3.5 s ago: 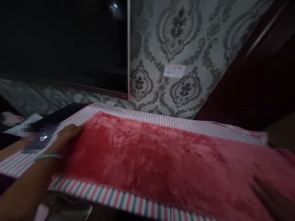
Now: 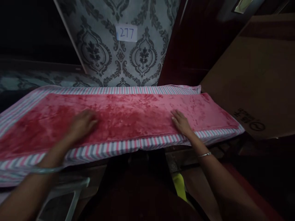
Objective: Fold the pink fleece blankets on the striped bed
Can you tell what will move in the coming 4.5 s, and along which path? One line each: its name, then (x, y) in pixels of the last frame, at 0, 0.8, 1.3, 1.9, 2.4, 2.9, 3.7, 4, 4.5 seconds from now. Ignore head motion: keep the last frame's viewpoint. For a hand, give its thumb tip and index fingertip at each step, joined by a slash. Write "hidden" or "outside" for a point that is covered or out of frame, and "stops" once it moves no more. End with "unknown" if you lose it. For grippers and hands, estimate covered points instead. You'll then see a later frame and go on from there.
left hand: (105, 122)/(106, 116) (125, 137)/(134, 131) (115, 143)/(116, 131) (129, 141)/(131, 129) (142, 119)/(145, 113) (147, 106)/(148, 100) (177, 109)/(179, 105) (168, 98)/(168, 95) (195, 107)/(197, 104)
right hand: (172, 118)/(170, 113) (160, 135)/(151, 128) (149, 138)/(146, 128) (143, 133)/(140, 124) (141, 135)/(137, 127) (149, 131)/(146, 124) (187, 121)/(188, 113) (183, 122)/(184, 116) (197, 119)/(200, 113)

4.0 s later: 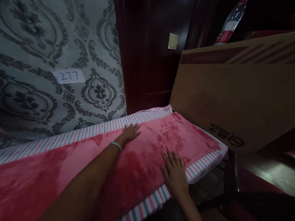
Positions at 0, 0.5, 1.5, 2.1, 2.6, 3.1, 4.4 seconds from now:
left hand: (140, 132)/(140, 127) (171, 137)/(172, 131) (167, 122)/(165, 119) (132, 138)/(134, 130) (93, 157)/(95, 148) (57, 208)/(64, 184) outside
right hand: (162, 165)/(162, 154) (177, 156)/(179, 145) (176, 156)/(177, 145) (178, 155)/(179, 146) (179, 158)/(180, 148) (146, 165)/(145, 154) (4, 217)/(2, 202)

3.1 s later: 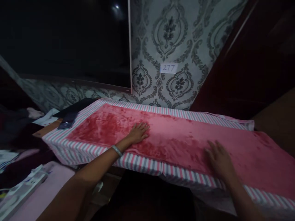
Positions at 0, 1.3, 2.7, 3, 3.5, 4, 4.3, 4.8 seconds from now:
left hand: (148, 136)/(149, 128) (117, 144)/(118, 134) (103, 141)/(103, 132) (103, 142)/(103, 132) (94, 137)/(91, 129) (95, 139)/(93, 131) (95, 138)/(92, 131) (94, 136)/(91, 130)
right hand: (209, 151)/(209, 143) (128, 126)/(125, 120) (113, 114)/(114, 109) (103, 119)/(102, 115) (96, 122)/(96, 117) (109, 111)/(111, 106) (92, 133)/(87, 128) (116, 123)/(115, 116)

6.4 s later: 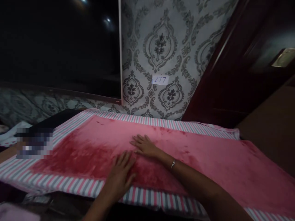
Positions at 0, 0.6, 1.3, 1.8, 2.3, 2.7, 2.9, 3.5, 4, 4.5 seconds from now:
left hand: (130, 172)/(134, 158) (143, 163)/(146, 155) (171, 134)/(168, 128) (169, 134)/(168, 127) (169, 134)/(166, 128) (169, 134)/(166, 128) (169, 133)/(166, 127) (169, 130)/(168, 125) (174, 135)/(171, 128) (177, 144)/(179, 135)
right hand: (134, 150)/(130, 141) (169, 139)/(168, 132) (190, 135)/(190, 132) (217, 136)/(217, 132) (238, 139)/(236, 137) (240, 138)/(239, 136) (236, 141)/(235, 137) (269, 164)/(262, 157) (253, 159)/(253, 155) (178, 153)/(173, 150)

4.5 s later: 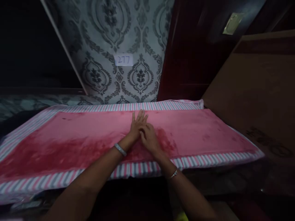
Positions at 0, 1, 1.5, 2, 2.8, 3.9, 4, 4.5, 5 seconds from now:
pink fleece blanket: (129, 135) (129, 135) (129, 135) (129, 135) (129, 135) (115, 139) (119, 137) (133, 137) (141, 137)
left hand: (146, 125)/(148, 116) (117, 125)/(117, 117) (113, 132)/(112, 124) (70, 146)/(68, 138) (32, 156)/(27, 149) (37, 147)/(37, 147) (47, 147)/(49, 143) (61, 147)/(65, 142) (76, 160)/(83, 150)
right hand: (142, 132)/(138, 130) (103, 148)/(98, 149) (113, 145)/(111, 139) (132, 144)/(132, 135) (132, 143)/(132, 135) (135, 146)/(133, 135) (134, 146)/(132, 135) (132, 143)/(130, 135) (107, 135)/(109, 128)

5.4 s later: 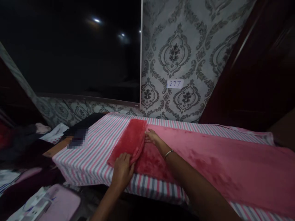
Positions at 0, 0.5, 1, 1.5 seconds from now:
pink fleece blanket: (189, 160) (189, 158) (193, 160) (198, 161)
left hand: (131, 162)/(132, 159) (138, 162)/(142, 156) (153, 168)/(159, 162) (164, 172)/(168, 167)
right hand: (144, 133)/(147, 129) (149, 124)/(149, 117) (159, 128)/(158, 122) (164, 132)/(163, 126)

